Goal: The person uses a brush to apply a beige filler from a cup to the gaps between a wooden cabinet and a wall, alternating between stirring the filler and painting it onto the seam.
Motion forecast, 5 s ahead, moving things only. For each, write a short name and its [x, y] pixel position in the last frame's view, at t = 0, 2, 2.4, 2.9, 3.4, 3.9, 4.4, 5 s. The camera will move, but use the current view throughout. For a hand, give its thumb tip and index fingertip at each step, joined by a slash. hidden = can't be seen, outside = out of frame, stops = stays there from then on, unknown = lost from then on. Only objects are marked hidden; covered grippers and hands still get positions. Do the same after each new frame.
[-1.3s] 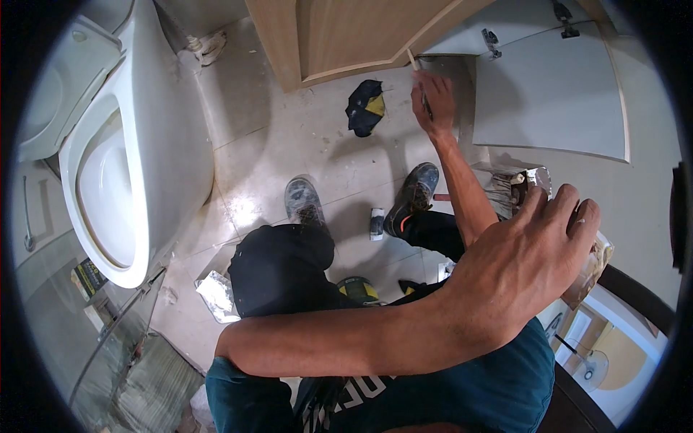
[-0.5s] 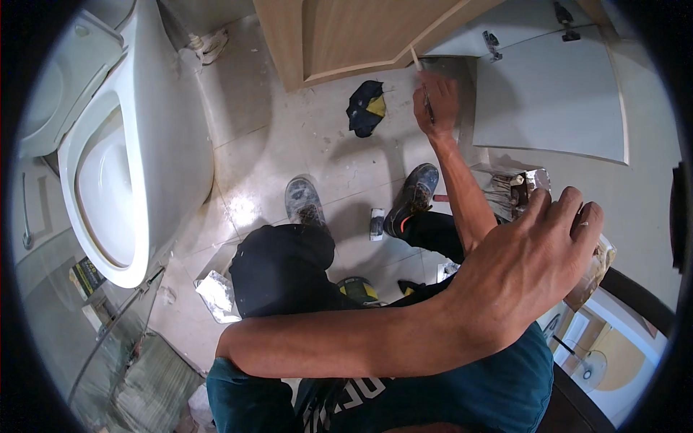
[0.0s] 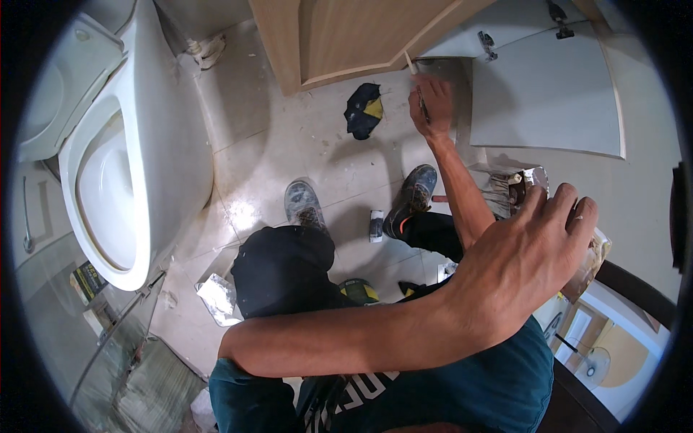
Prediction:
thin paintbrush with black handle end: [418, 88] [402, 94] stops
cup of beige filler: [583, 263] [574, 257] [575, 258] [575, 259] [572, 257] stops
left hand: [555, 249]/[568, 210] [550, 251]/[560, 205] [547, 247]/[560, 206] [547, 248]/[558, 208] [549, 247]/[558, 206] [536, 248]/[554, 205] [529, 252]/[552, 199] [529, 254]/[555, 197]
right hand: [416, 89]/[413, 77] [398, 95]/[399, 84] stops

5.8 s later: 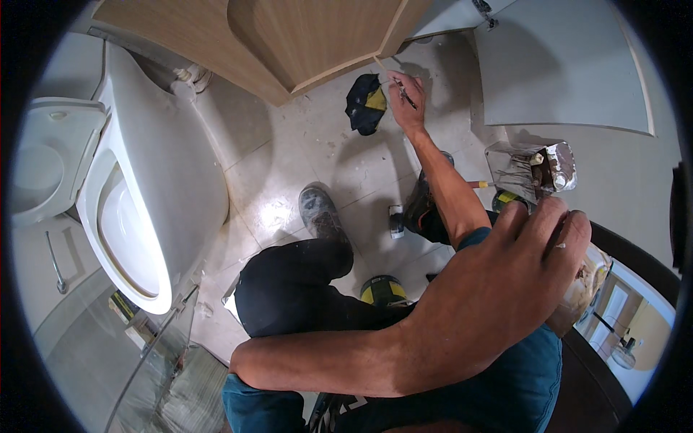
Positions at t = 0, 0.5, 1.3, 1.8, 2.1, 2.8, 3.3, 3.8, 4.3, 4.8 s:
thin paintbrush with black handle end: [395, 83] [390, 84] [389, 86] [383, 88] [391, 84] [389, 87] [389, 89] [386, 90] stops
cup of beige filler: [579, 286] [578, 287] [578, 292] [577, 296] [579, 297] [578, 294] [579, 296] stops
left hand: [539, 276]/[569, 206] [538, 279]/[570, 209] [546, 282]/[569, 215] stops
right hand: [392, 84]/[390, 72] [387, 85]/[385, 73] [384, 85]/[383, 74] [380, 88]/[380, 76] [385, 85]/[386, 74] [385, 87]/[385, 76] [384, 88]/[383, 76] [380, 90]/[380, 78] stops

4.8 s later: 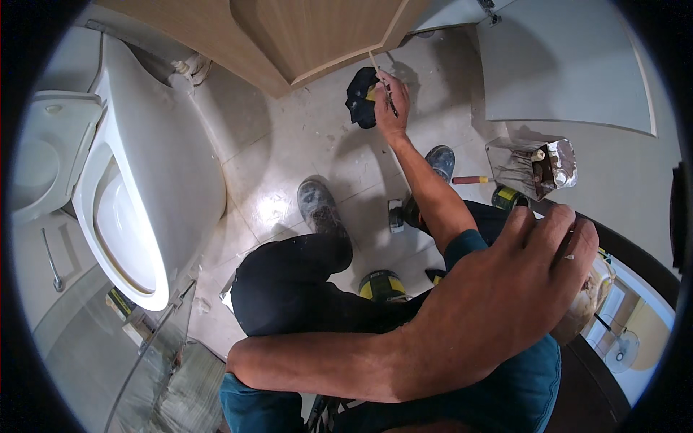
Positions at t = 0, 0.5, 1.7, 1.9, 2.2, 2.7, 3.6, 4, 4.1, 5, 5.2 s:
thin paintbrush with black handle end: [383, 83] [383, 82] [661, 222] [615, 261] [568, 234] [551, 209] [588, 196] [562, 190] [548, 190] [560, 183] [565, 182]
cup of beige filler: [584, 297] [583, 295] [466, 168] [456, 174] [457, 169] [456, 165] [443, 147] stops
left hand: [552, 283]/[576, 217] [552, 284]/[576, 218] [478, 191]/[472, 134] [464, 184]/[460, 133] [468, 181]/[459, 130] [456, 177]/[451, 129] [439, 164]/[431, 116] [426, 161]/[431, 114] [426, 160]/[429, 114] stops
right hand: [379, 85]/[380, 72] [379, 82]/[380, 70] [637, 215]/[670, 202] [570, 256]/[594, 259] [528, 236]/[548, 232] [518, 214]/[530, 206] [555, 197]/[576, 185] [522, 195]/[547, 181] [515, 192]/[539, 179] [528, 188]/[549, 168] [532, 186]/[554, 168]

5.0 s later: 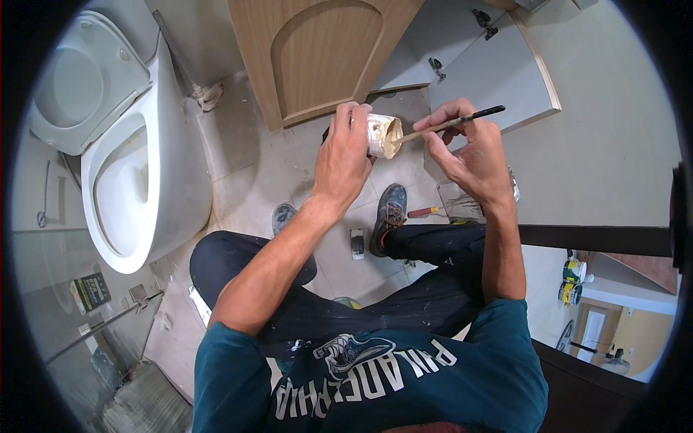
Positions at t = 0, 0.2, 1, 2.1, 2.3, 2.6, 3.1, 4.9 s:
thin paintbrush with black handle end: [446, 124] [449, 123] [447, 126] [339, 153] [306, 162] [310, 160] [303, 146] hidden
cup of beige filler: [379, 136] [379, 136] [379, 135] [486, 116] [492, 116] [498, 116] [498, 115] hidden
left hand: [371, 150]/[369, 110] [370, 149]/[369, 110] [364, 147]/[368, 110] [491, 142]/[471, 87] [492, 145]/[469, 87] [488, 149]/[467, 83] [489, 151]/[462, 83] [484, 120]/[460, 54]
right hand: [427, 133]/[435, 117] [429, 131]/[438, 115] [429, 129]/[440, 121] [338, 156]/[334, 148] [313, 174]/[303, 166] [316, 169]/[310, 160] [304, 153]/[303, 141] [453, 190]/[454, 190]

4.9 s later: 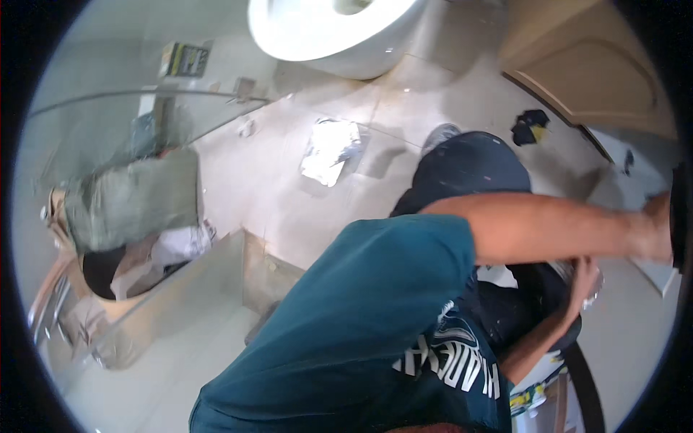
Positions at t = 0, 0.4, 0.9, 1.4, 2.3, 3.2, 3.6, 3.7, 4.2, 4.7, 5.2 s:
thin paintbrush with black handle end: hidden [613, 79] hidden hidden [580, 11] [587, 16] [590, 16] [590, 20] [643, 144] [645, 221] [640, 119]
cup of beige filler: hidden hidden hidden [649, 103] [565, 31] [573, 36] [575, 36] [574, 37] [623, 149] [614, 237] [610, 145]
small gray-white sandpaper piece: hidden [536, 334] [482, 286] [464, 300] [524, 71] [526, 72] [548, 120] [552, 174] [496, 278] [537, 378] hidden
right hand: [580, 251]/[578, 251] [592, 337]/[575, 339] [470, 285]/[480, 292] [466, 307]/[473, 300] [524, 73]/[520, 63] [525, 75]/[521, 64] [551, 136]/[553, 124] [551, 190]/[557, 181] [495, 281]/[505, 279] [643, 247]/[641, 210] [646, 123]/[628, 101]

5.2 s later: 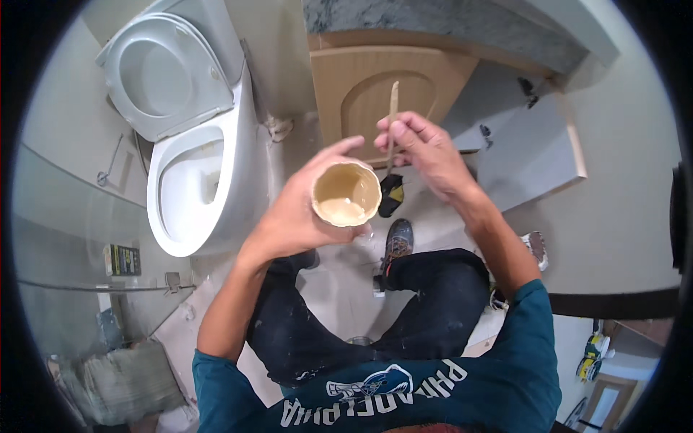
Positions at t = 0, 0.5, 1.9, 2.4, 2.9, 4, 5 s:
thin paintbrush with black handle end: [392, 132] [356, 203] stops
cup of beige filler: [345, 194] [261, 157] [265, 162] [263, 163] stops
left hand: [367, 230]/[366, 166] [296, 170]/[266, 129] [301, 175]/[262, 141] [294, 178]/[263, 141] [295, 175]/[260, 143] stops
right hand: [394, 129]/[377, 131] [352, 192]/[351, 195] [342, 192]/[343, 193] stops

